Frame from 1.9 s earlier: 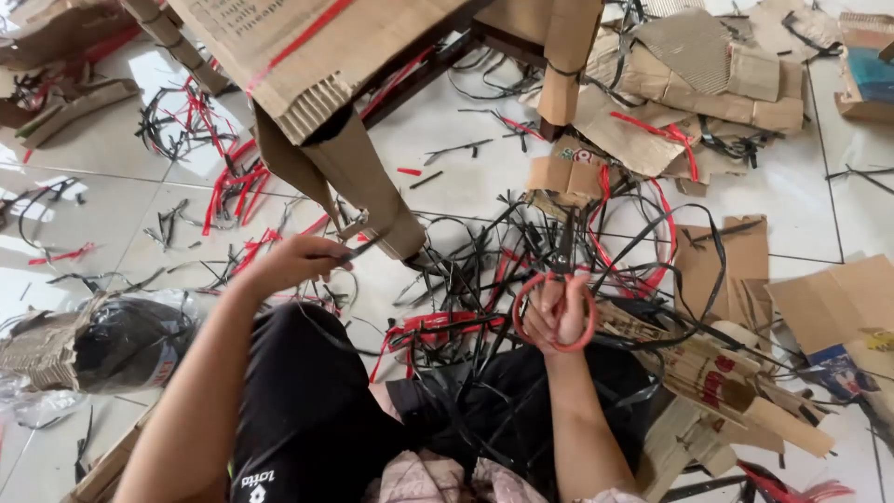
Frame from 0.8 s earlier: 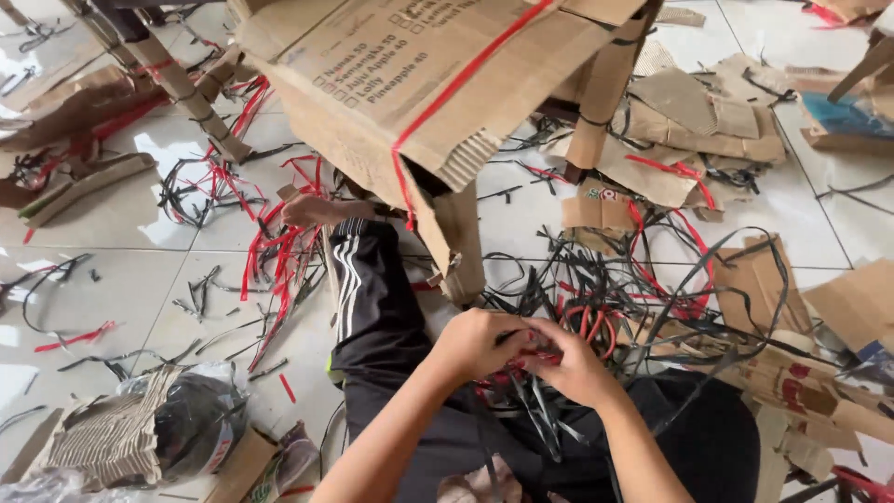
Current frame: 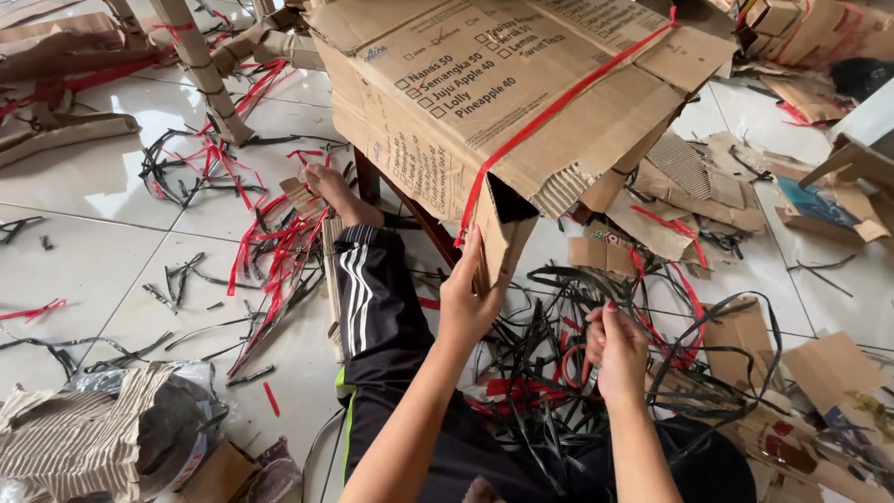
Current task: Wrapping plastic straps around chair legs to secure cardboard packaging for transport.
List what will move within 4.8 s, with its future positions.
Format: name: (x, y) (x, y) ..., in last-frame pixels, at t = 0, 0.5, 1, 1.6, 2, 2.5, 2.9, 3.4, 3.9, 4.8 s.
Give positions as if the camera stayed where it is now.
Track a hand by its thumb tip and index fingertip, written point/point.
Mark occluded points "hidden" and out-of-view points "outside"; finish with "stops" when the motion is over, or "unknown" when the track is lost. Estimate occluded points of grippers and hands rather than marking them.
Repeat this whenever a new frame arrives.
black plastic strap: (592, 281) (535, 271) (537, 253) (568, 285) (544, 282) (514, 279) (441, 249) (433, 251) (462, 256) (562, 254)
large printed cardboard sheet: (503, 98) (493, 112) (495, 117) (477, 117) (484, 123) (488, 122) (495, 118) (498, 115) (489, 119) (489, 119)
left hand: (505, 275)/(475, 224) (512, 270)/(437, 216) (515, 244)/(446, 195) (508, 250)/(415, 228) (505, 240)/(425, 215) (507, 270)/(475, 232) (465, 253)/(447, 231) (452, 253)/(449, 244) (503, 270)/(502, 273) (537, 270)/(542, 273)
right hand: (612, 302)/(588, 320) (532, 258)/(536, 229) (532, 240)/(513, 220) (582, 289)/(597, 295) (531, 221)/(521, 223) (539, 223)/(529, 221) (534, 232)/(523, 226) (524, 241)/(512, 231) (525, 230)/(508, 228) (564, 309)/(557, 332)

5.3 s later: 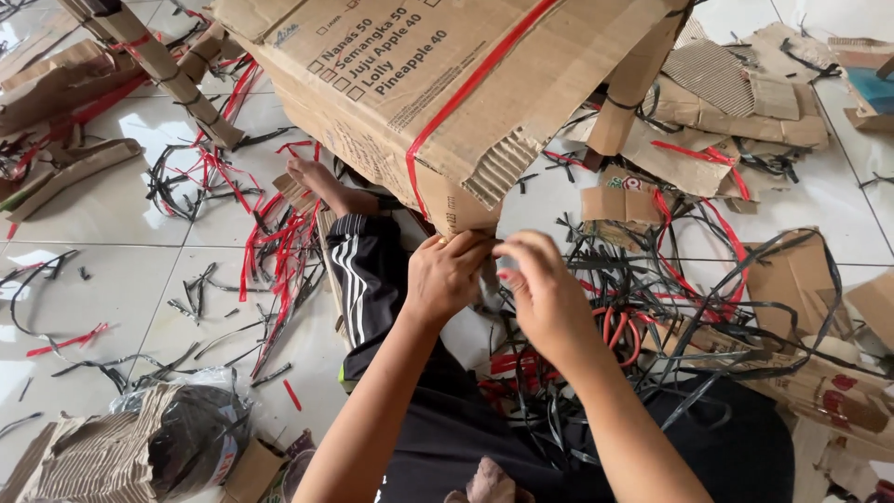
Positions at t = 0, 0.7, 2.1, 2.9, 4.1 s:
black plastic strap: (489, 249) (492, 245) (485, 247) (458, 254) (467, 230)
left hand: (488, 259)/(492, 250) (488, 249)/(499, 243) (439, 252)/(464, 274) (434, 268)/(447, 299) (477, 252)/(481, 238)
right hand: (501, 263)/(497, 247) (503, 247)/(496, 242) (537, 215)/(537, 223) (533, 184)/(520, 173) (493, 231)/(483, 230)

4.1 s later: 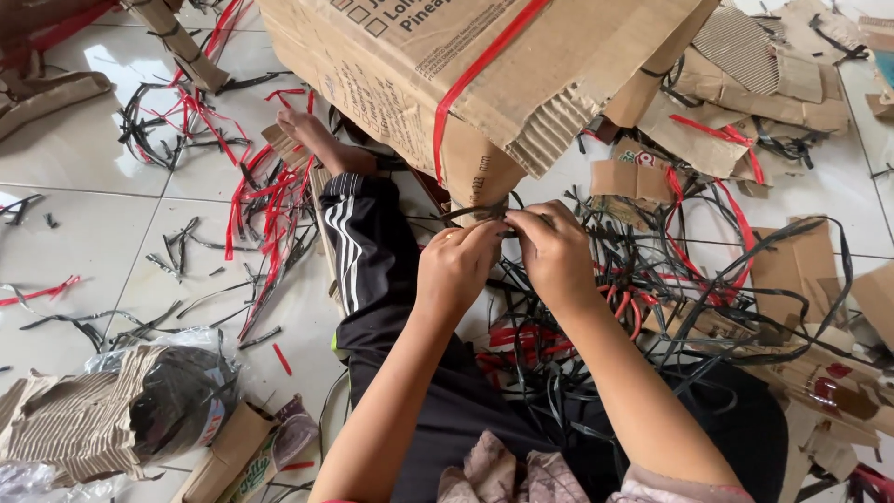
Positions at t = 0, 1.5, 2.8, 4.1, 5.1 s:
red-handled scissors: (627, 302) hidden (600, 311) (581, 308) (532, 303)
black plastic strap: (489, 211) (494, 231) (487, 255) (472, 243) (478, 252)
left hand: (498, 235)/(503, 220) (449, 280)/(427, 279) (466, 257)/(474, 243) (467, 253)/(472, 292) (489, 263)/(478, 301)
right hand: (517, 212)/(507, 212) (548, 173)/(553, 180) (618, 314)/(619, 323) (561, 333)/(574, 318) (518, 298)/(544, 324)

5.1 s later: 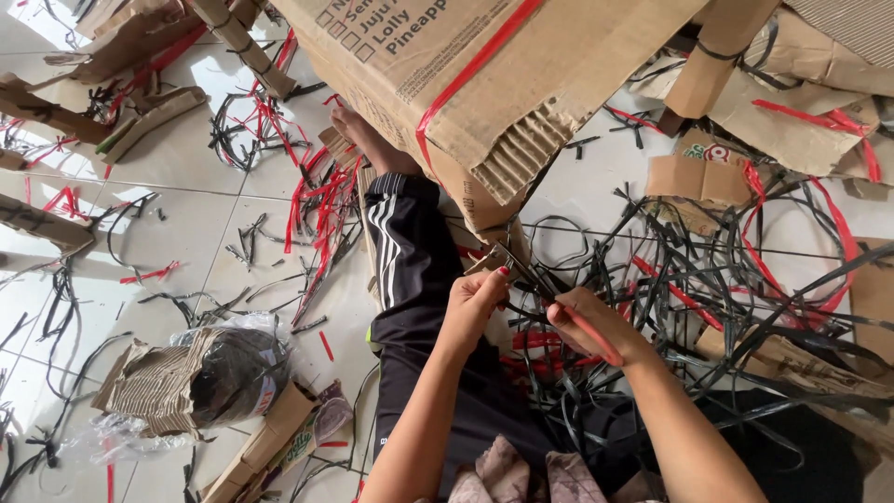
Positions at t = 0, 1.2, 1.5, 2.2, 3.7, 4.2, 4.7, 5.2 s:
red-handled scissors: (562, 309) (555, 316) (557, 314) (570, 318) (567, 309) (620, 303) (698, 287) (697, 288)
black plastic strap: (506, 251) (503, 261) (504, 263) (511, 243) (505, 269) (497, 217) stops
left hand: (511, 265)/(498, 304) (504, 291)/(500, 325) (507, 296)/(494, 331) (502, 369)/(488, 384) (498, 294)/(502, 323) (509, 389)/(524, 361) (487, 345)/(496, 341) (507, 380)/(508, 374)
right hand: (543, 302)/(573, 332) (563, 318)/(573, 349) (554, 324)/(579, 352) (560, 329)/(590, 346) (553, 311)/(578, 345) (597, 319)/(612, 337) (683, 293)/(705, 296) (570, 272)/(571, 251)

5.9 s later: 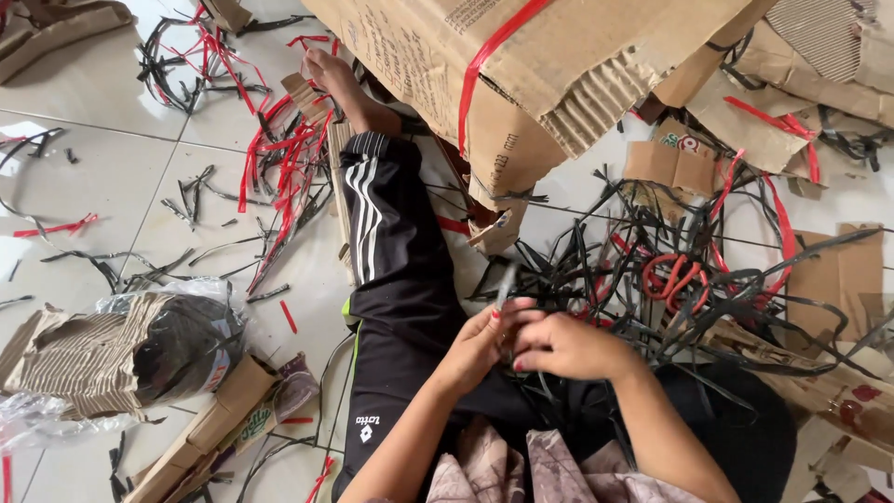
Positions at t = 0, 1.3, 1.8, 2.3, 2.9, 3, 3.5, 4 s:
red-handled scissors: (677, 274) (688, 253) (557, 349) (557, 342) (574, 336) (581, 338) (622, 333) (606, 323)
black plastic strap: (503, 291) (387, 332) (464, 296) (483, 304) (521, 278) (529, 287) (571, 265) (550, 283)
left hand: (499, 308)/(527, 298) (358, 307)/(355, 315) (455, 304)/(473, 309) (484, 299)/(473, 330) (519, 280)/(517, 293) (533, 294)/(520, 303) (564, 274)/(555, 294) (541, 285)/(539, 322)
right hand: (519, 365)/(513, 364) (700, 286)/(677, 287) (601, 394)/(568, 370) (590, 369)/(559, 370) (597, 377)/(567, 362) (631, 369)/(601, 374) (711, 368)/(608, 373) (681, 334)/(605, 371)

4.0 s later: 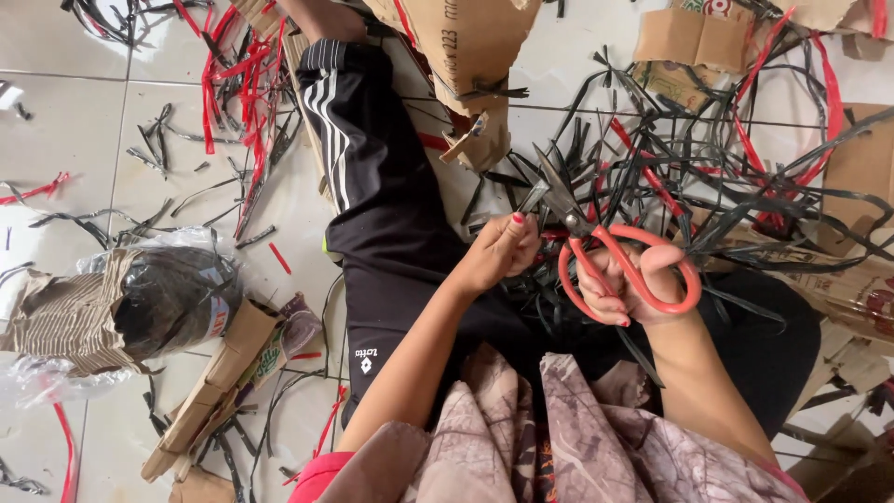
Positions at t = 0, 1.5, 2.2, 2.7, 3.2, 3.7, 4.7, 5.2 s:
red-handled scissors: (598, 242) (616, 196) stops
black plastic strap: (529, 203) (544, 234) (525, 227) (523, 237) (521, 246) (521, 243) (508, 240) (507, 240)
left hand: (518, 206)/(519, 248) (527, 240)/(539, 235) (499, 265)/(495, 271) (519, 243)/(518, 230) (518, 253)/(512, 243) (517, 249)/(513, 239) (495, 230)/(500, 238) (519, 249)/(522, 240)
right hand: (681, 251)/(597, 294) (553, 232)/(547, 223) (508, 266)/(517, 272) (527, 232)/(526, 240) (518, 251)/(517, 244) (527, 246)/(525, 244) (520, 257)/(520, 252) (509, 247)/(505, 243)

